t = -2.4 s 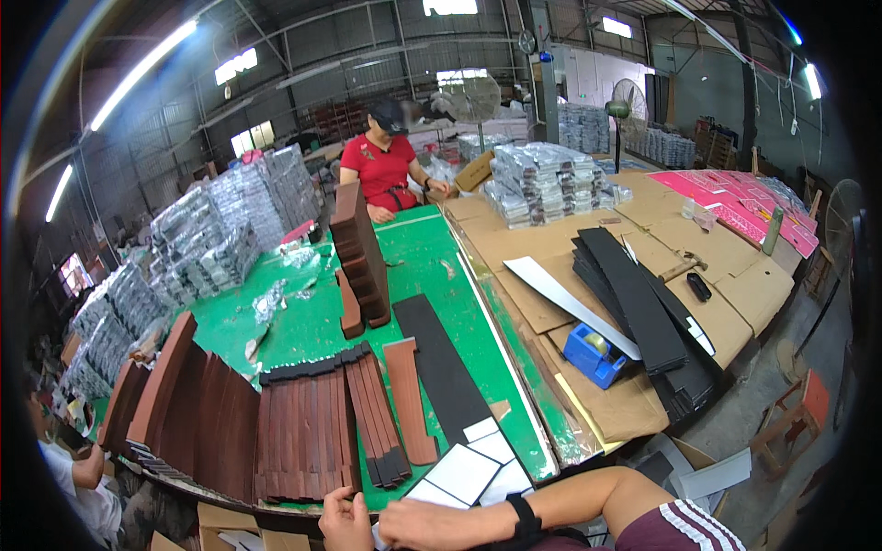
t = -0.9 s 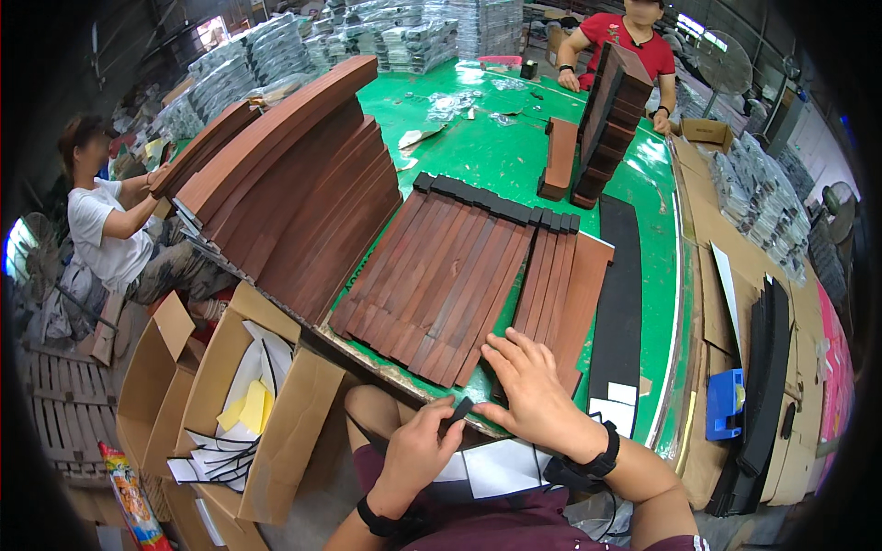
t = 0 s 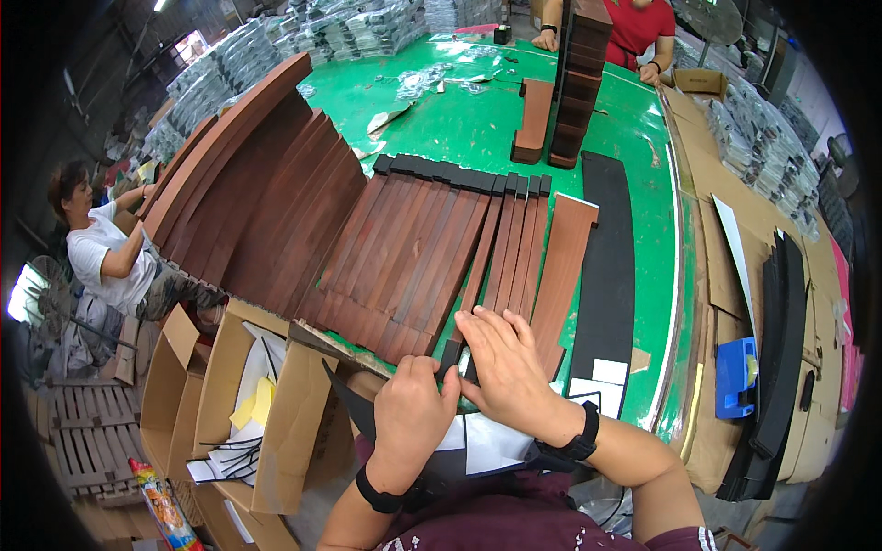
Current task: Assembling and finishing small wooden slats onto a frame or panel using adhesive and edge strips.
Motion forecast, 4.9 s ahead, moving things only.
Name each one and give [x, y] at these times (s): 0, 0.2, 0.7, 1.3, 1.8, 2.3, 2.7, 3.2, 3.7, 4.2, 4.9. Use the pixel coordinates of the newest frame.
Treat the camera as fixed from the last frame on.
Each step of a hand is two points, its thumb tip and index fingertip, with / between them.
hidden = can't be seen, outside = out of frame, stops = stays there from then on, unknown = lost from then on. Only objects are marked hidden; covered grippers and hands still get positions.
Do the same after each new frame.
black foam sheet with white backing patches: [475, 444] [475, 444] [475, 444] [475, 444] [475, 444] [475, 444] [475, 444] [465, 429] [462, 438] [445, 425] [450, 429]
left hand: [451, 372]/[434, 368] [452, 371]/[434, 370] [459, 374]/[438, 372] [452, 377]/[432, 379] [458, 368]/[436, 365] [460, 374]/[438, 373] [464, 370]/[443, 366] [424, 368]/[411, 363] [404, 363]/[396, 355] [380, 341]/[374, 335] [388, 347]/[378, 340]

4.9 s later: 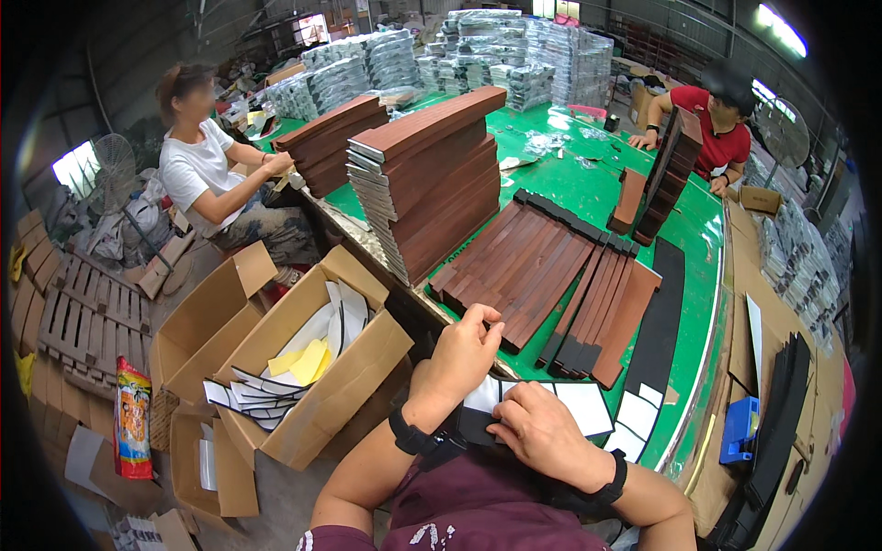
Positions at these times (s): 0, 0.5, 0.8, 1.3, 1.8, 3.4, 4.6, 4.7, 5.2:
black foam sheet with white backing patches: [517, 413] [521, 438] stops
reddish-brown wooden slat: [553, 293] [553, 293] [553, 293] [553, 293] [556, 293] [570, 288] stops
small black adhesive pad: hidden [530, 363] [517, 376] [515, 381] [502, 367] [535, 347] stops
left hand: [500, 325]/[492, 318] [500, 390]/[498, 367] [502, 397]/[495, 357] [518, 391]/[512, 373] [502, 378]/[493, 368] [532, 362]/[518, 357] [532, 363]/[521, 354] [533, 364]/[521, 355] [528, 368]/[516, 360]
right hand: [493, 430]/[501, 416] [545, 371]/[552, 363] [525, 375]/[531, 366] [522, 380]/[528, 377] [521, 374]/[537, 318] [538, 377]/[558, 317] [539, 372]/[553, 320] [538, 369]/[547, 321] [539, 369]/[541, 326]

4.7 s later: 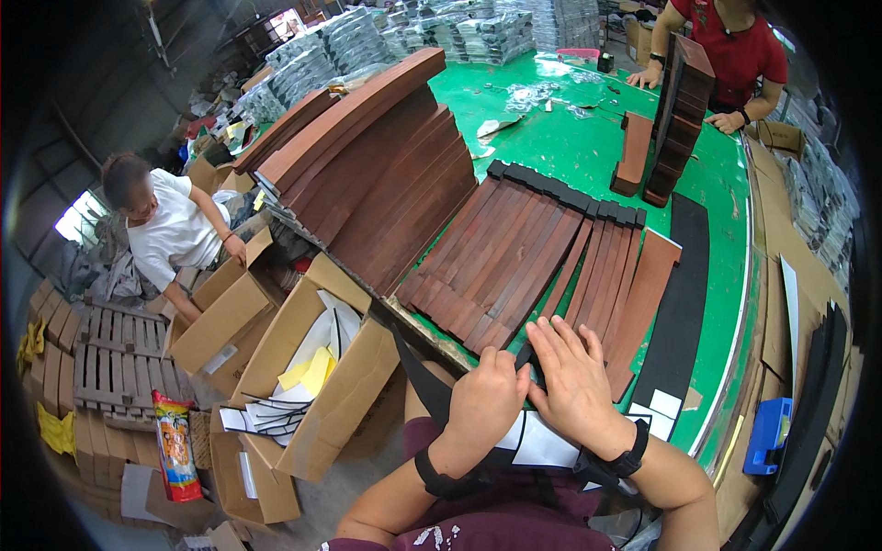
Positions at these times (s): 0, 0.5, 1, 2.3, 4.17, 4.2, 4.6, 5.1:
black foam sheet with white backing patches: [526, 442] [526, 442] [526, 442] [540, 415] [509, 449] stops
small black adhesive pad: hidden hidden hidden hidden [495, 405] [490, 406] [484, 369] [512, 358]
left hand: [525, 371]/[509, 363] [520, 376]/[504, 368] [520, 375]/[504, 369] [478, 398]/[481, 378] [480, 415]/[476, 399] [476, 409]/[471, 394] [482, 381]/[482, 369] [510, 374]/[498, 359]
right hand: [531, 377]/[535, 324] [533, 376]/[530, 328] [530, 375]/[518, 335] [488, 453]/[500, 430] [496, 424]/[501, 383] [496, 421]/[499, 372] [515, 372]/[521, 315] [526, 380]/[527, 335]

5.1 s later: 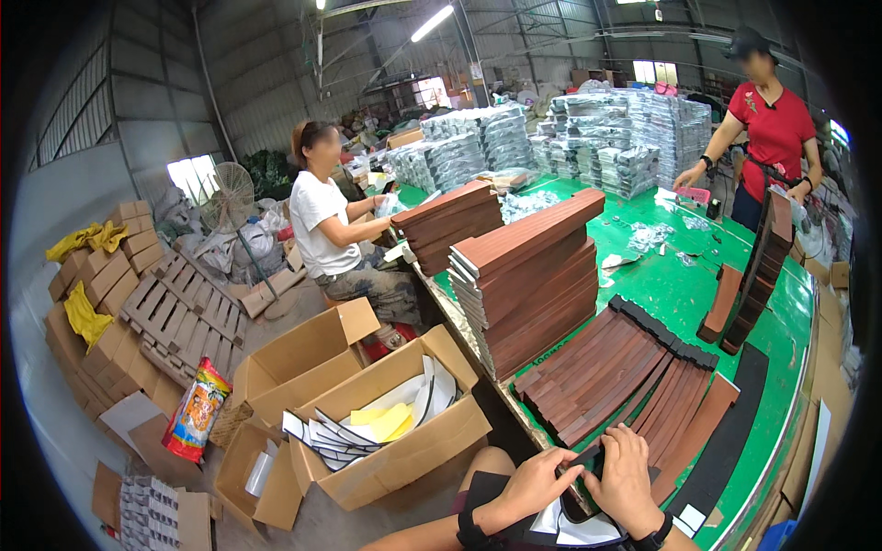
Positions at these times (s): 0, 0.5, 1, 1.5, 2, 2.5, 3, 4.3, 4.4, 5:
right hand: [590, 477]/[605, 439] [585, 472]/[606, 432] [587, 477]/[605, 438] [582, 477]/[615, 418] [582, 477]/[615, 418] [588, 475]/[618, 417] [591, 476]/[601, 434] [583, 476]/[596, 434] [584, 477]/[597, 434] [594, 471]/[609, 437]

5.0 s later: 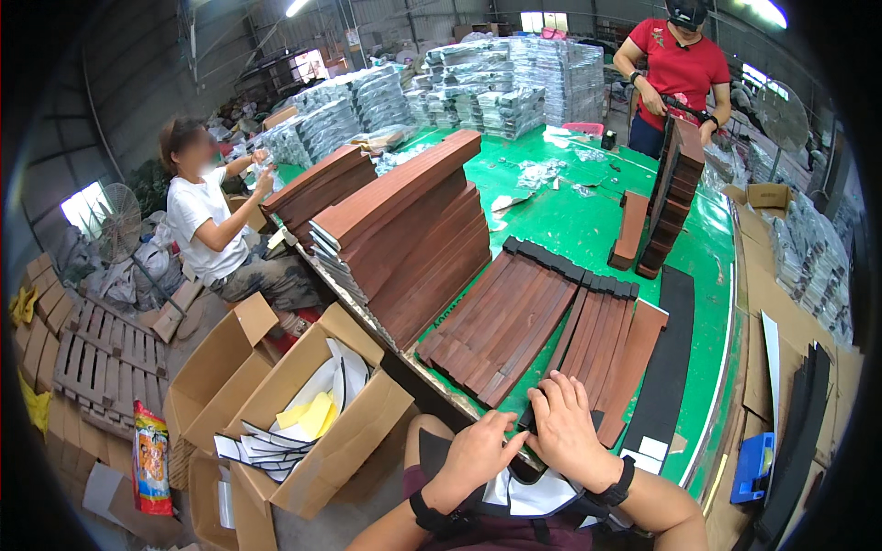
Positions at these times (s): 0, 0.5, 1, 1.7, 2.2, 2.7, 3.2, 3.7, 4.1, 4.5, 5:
black foam sheet with white backing patches: [521, 495] [488, 487] [491, 469] [500, 464] [511, 481] stops
reddish-brown wooden slat: [537, 342] [537, 342] [537, 342] [537, 342] [537, 342] [537, 342] [549, 341] [552, 332] stops
small black adhesive pad: hidden hidden hidden hidden [497, 416] [499, 421] [505, 414] [509, 400] stops
left hand: [522, 434]/[513, 417] [482, 416]/[474, 399] [484, 410]/[477, 394] [476, 399]/[470, 390] [501, 447]/[493, 416] [493, 442]/[486, 425] [504, 430]/[493, 420] [509, 417]/[496, 410] stops
right hand: [531, 427]/[535, 390] [484, 515]/[486, 483] [461, 486]/[475, 474] [464, 508]/[464, 501] [504, 417]/[505, 409] [513, 424]/[510, 395] [528, 411]/[526, 388] [528, 409]/[528, 375] [528, 409]/[526, 375] [528, 408]/[515, 382] [524, 408]/[515, 381]

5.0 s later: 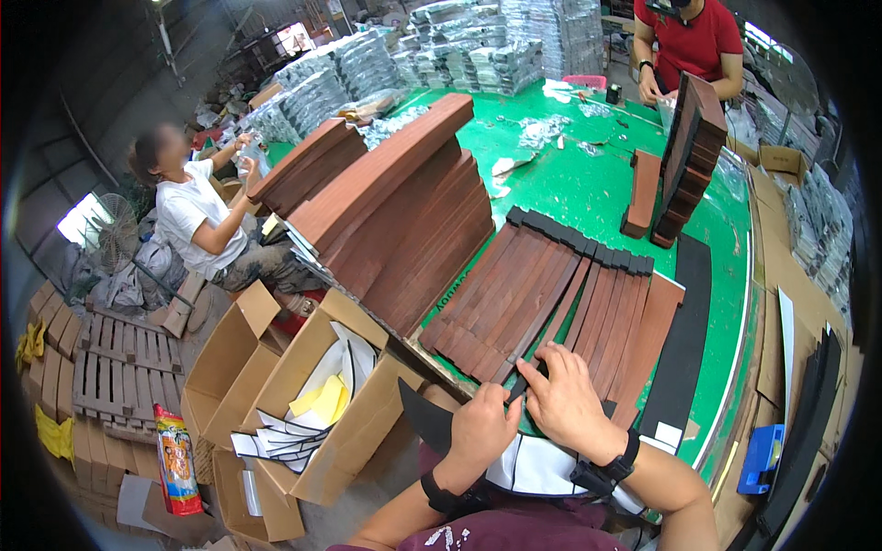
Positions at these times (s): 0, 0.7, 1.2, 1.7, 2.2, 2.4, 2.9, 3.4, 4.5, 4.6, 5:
black foam sheet with white backing patches: [524, 466] [524, 466] [524, 466] [513, 481] [535, 478] [544, 473] [538, 453] [555, 459] [517, 476] stops
small black adhesive pad: hidden hidden hidden hidden hidden hidden hidden [527, 453] [511, 429] [510, 428] [493, 411]
left hand: [519, 401]/[504, 397] [517, 400]/[503, 393] [515, 411]/[499, 396] [513, 394]/[508, 376] [528, 444]/[532, 428] [521, 446]/[530, 426] [524, 423]/[528, 406] [529, 436]/[537, 424] [516, 439]/[504, 413] [515, 437]/[504, 415] [493, 418]/[484, 405]
right hand: [534, 393]/[524, 365] [520, 405]/[519, 364] [527, 405]/[530, 369] [505, 510]/[517, 448] [537, 481]/[545, 445] [550, 474]/[553, 440] [556, 460]/[563, 439] [525, 473]/[527, 459] [519, 428]/[527, 418] [518, 428]/[526, 418] [509, 423]/[504, 402]

